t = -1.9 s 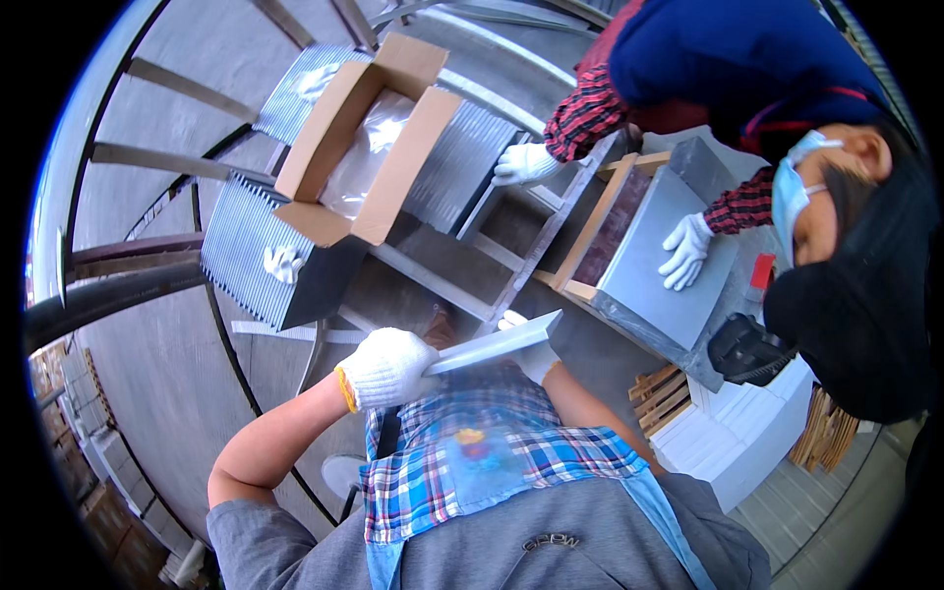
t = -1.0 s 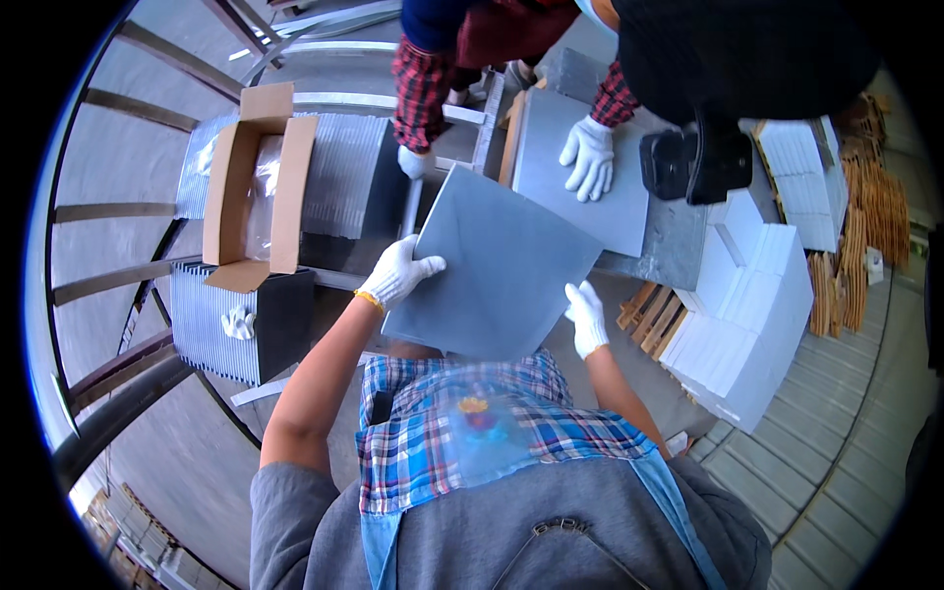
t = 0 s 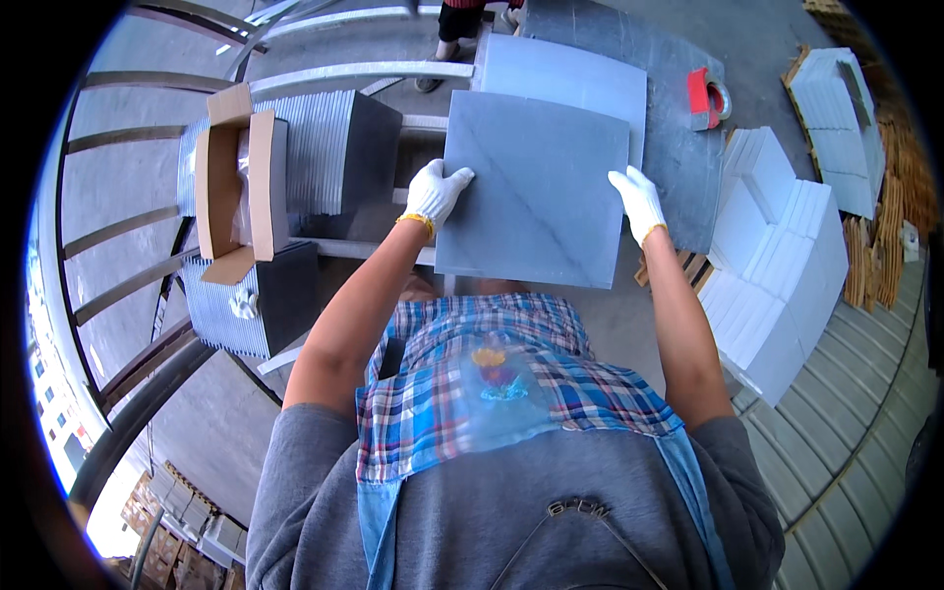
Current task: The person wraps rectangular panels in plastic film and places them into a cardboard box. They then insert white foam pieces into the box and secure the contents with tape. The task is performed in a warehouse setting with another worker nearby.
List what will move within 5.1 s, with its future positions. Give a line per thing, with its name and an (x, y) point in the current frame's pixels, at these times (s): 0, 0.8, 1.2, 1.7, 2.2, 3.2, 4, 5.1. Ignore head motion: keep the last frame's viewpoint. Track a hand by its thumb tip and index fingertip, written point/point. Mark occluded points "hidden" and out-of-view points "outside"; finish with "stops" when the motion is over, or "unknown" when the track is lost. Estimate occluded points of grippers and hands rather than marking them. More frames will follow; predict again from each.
gray veined square panel: (533, 187) (564, 123) stops
left hand: (469, 169)/(452, 174) (505, 107)/(476, 113) (510, 119)/(479, 112) (472, 157)/(451, 143) (499, 215)/(461, 158) (421, 254)/(391, 229) (402, 270)/(376, 245) (254, 212)/(241, 216)
right hand: (610, 175)/(624, 172) (632, 116)/(651, 115) (622, 85)/(651, 73) (499, 117)/(516, 82) (490, 163)/(510, 130) (571, 177)/(606, 160) (464, 220)/(491, 182) (540, 221)/(564, 195)

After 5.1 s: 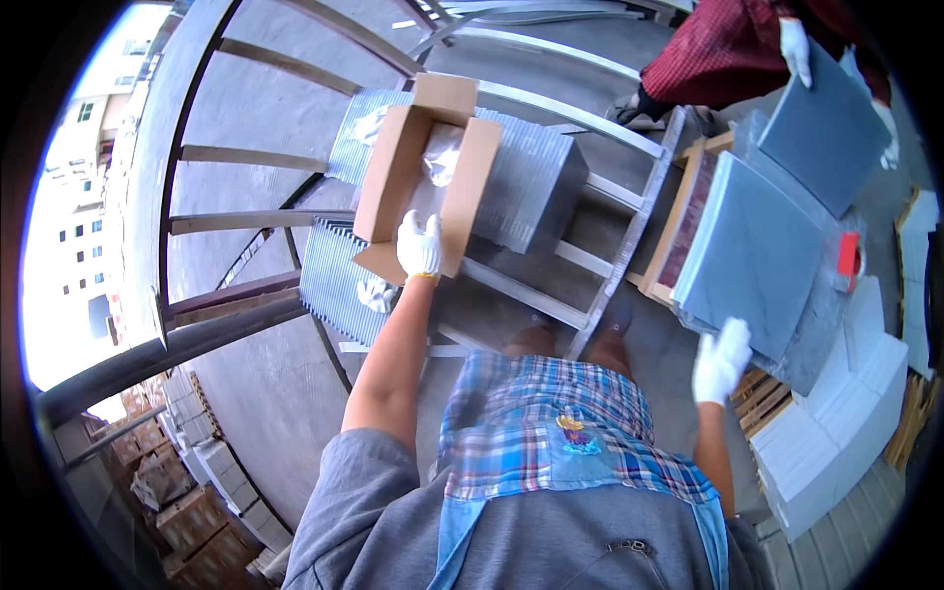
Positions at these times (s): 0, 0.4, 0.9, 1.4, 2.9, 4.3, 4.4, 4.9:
clear plastic film sheet: hidden hidden (428, 174) (406, 185) (567, 305) (614, 326) (618, 320) (674, 331)
left hand: (436, 216)/(416, 212) (438, 193)/(408, 197) (416, 197)/(416, 206) (387, 206)/(383, 210) (538, 299)/(537, 294) (603, 321)/(603, 316) (609, 322)/(610, 316) (675, 325)/(676, 314)
right hand: (706, 335)/(731, 318) (687, 319)/(715, 301) (676, 307)/(703, 293) (695, 303)/(737, 293) (775, 338)/(794, 345) (772, 340)/(764, 341) (777, 346)/(766, 345) (725, 325)/(704, 318)

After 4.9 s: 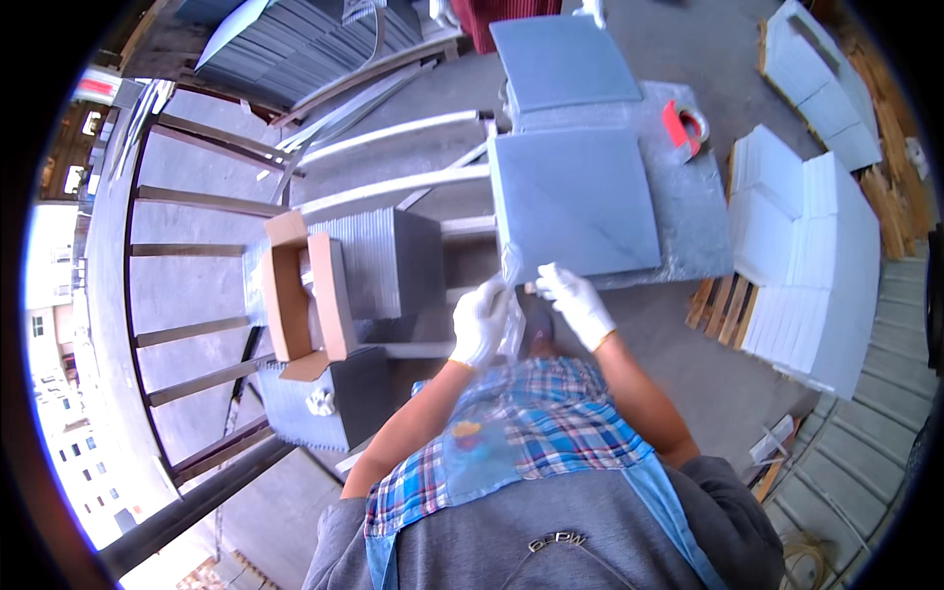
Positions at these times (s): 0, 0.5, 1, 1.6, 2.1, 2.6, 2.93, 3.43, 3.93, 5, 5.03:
clear plastic film sheet: (509, 302) (531, 314) (554, 251) (585, 218) (605, 172) (602, 161) (598, 148) (586, 141) (590, 126) (592, 144) (592, 144)
left hand: (505, 297)/(502, 289) (541, 294)/(531, 273) (529, 275)/(517, 255) (511, 211)/(506, 214) (587, 218)/(581, 219) (544, 180)/(541, 185) (540, 179)/(540, 183) (557, 200)/(562, 177) (562, 200)/(564, 176) (581, 207)/(572, 175) (582, 207)/(572, 175)
right hand: (551, 269)/(540, 276) (532, 255)/(528, 248) (577, 199)/(567, 196) (626, 190)/(620, 186) (639, 175)/(633, 167) (636, 171)/(628, 172) (605, 142)/(614, 157) (628, 149)/(628, 150) (572, 153)/(573, 128) (622, 225)/(626, 201) (620, 221)/(625, 191)

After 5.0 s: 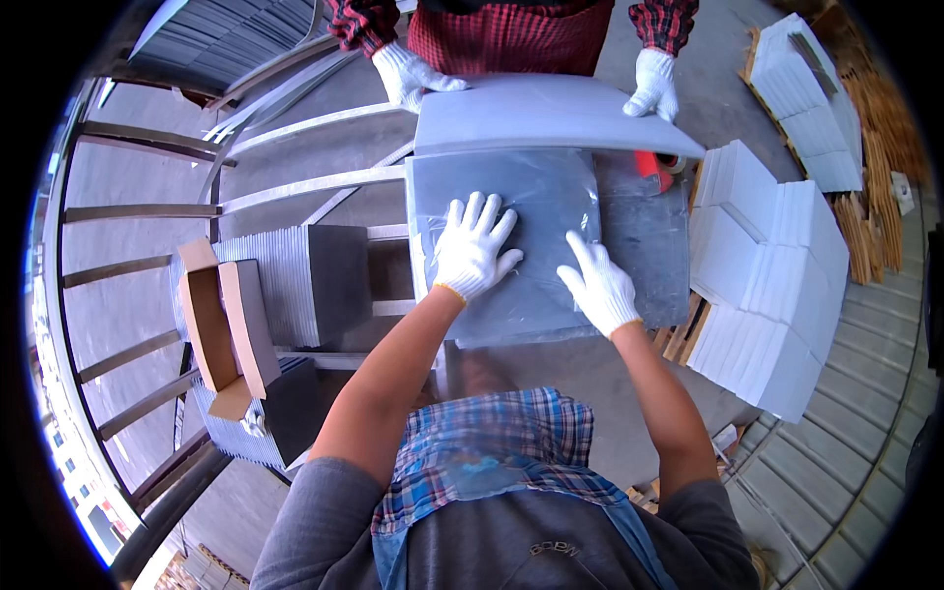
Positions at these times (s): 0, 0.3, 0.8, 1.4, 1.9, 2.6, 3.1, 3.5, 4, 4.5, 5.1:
left hand: (516, 253)/(508, 211) (522, 256)/(507, 210) (471, 274)/(449, 239) (429, 262)/(424, 245) (434, 278)/(446, 283) (234, 345)/(236, 345) (257, 311)/(252, 315) (249, 319)/(252, 319) (231, 312)/(247, 312) (240, 318)/(242, 319) (248, 319)/(246, 313)
right hand: (560, 274)/(571, 236) (563, 268)/(569, 209) (582, 301)/(594, 228) (603, 298)/(616, 254) (631, 321)/(637, 301) (509, 383)/(512, 369) (506, 422)/(511, 409) (436, 395)/(440, 383) (405, 397)/(410, 382) (289, 353)/(292, 340) (227, 319)/(234, 275)

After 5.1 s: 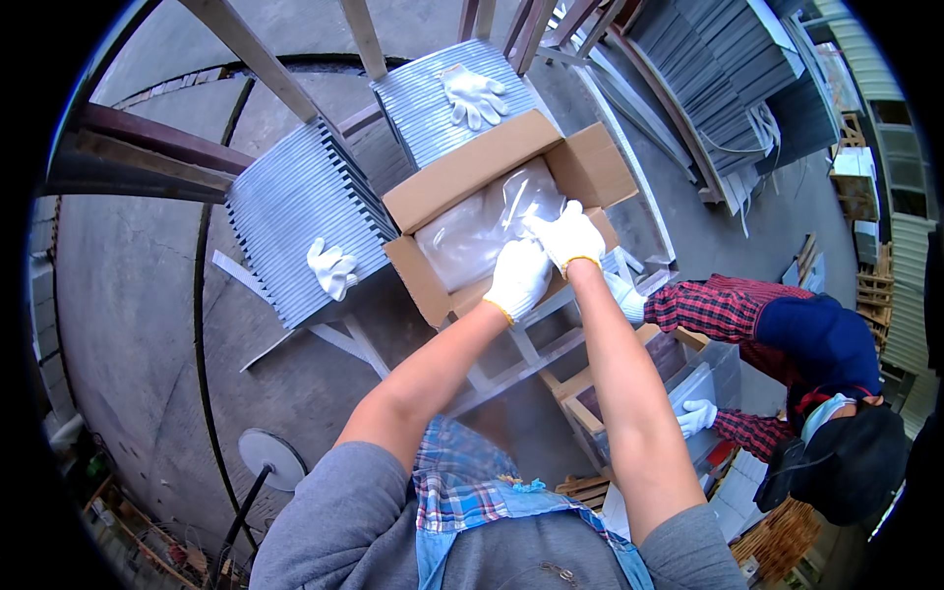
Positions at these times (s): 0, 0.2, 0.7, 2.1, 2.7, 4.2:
clear plastic film sheet: (509, 214) (522, 216) (511, 220) (548, 240) (574, 267) (571, 443)
left hand: (546, 261)/(550, 254) (552, 270)/(556, 269) (557, 276)/(562, 263) (490, 199)/(497, 200) (465, 235)/(460, 233) (579, 537)/(630, 498)
right hand: (527, 221)/(573, 209) (568, 226)/(582, 220) (536, 240)/(571, 215) (605, 254)/(599, 251) (653, 328)/(651, 326) (651, 472)/(646, 468)

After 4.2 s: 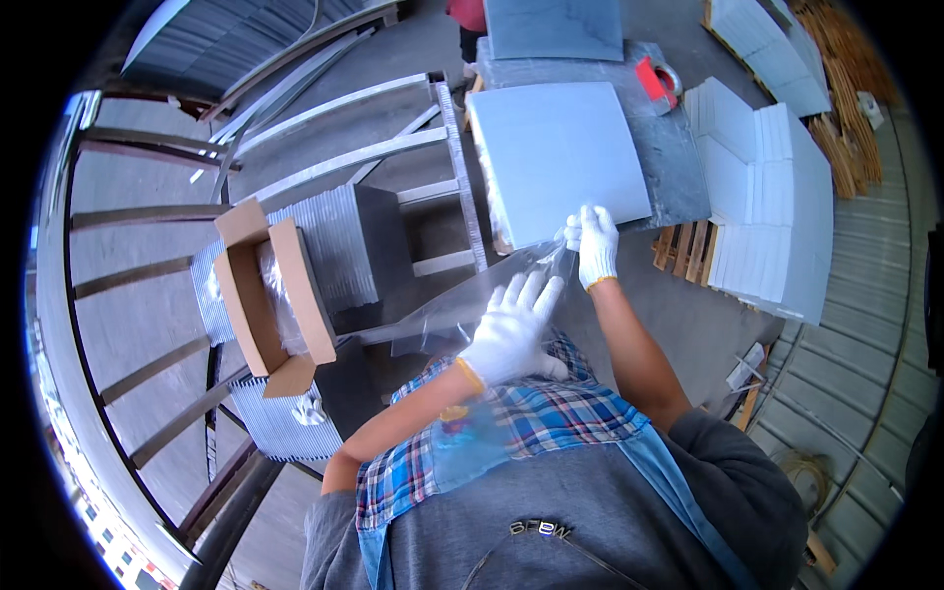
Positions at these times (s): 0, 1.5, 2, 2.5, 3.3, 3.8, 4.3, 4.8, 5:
clear plastic film sheet: (479, 299) (568, 147) (551, 124) (545, 118) (549, 140) (568, 142) stops
left hand: (558, 364)/(551, 276) (505, 114)/(489, 97) (563, 146)/(553, 119) (530, 134)/(536, 109) (553, 146)/(566, 121) (572, 144)/(576, 108) (589, 147)/(583, 110) stops
right hand: (587, 206)/(580, 209) (603, 105)/(603, 106) (601, 97)/(603, 97) (566, 122)/(562, 92) (500, 219)/(499, 208) (616, 188)/(646, 171) (624, 197)/(636, 184) (645, 182)/(660, 156) (586, 141)/(599, 118)

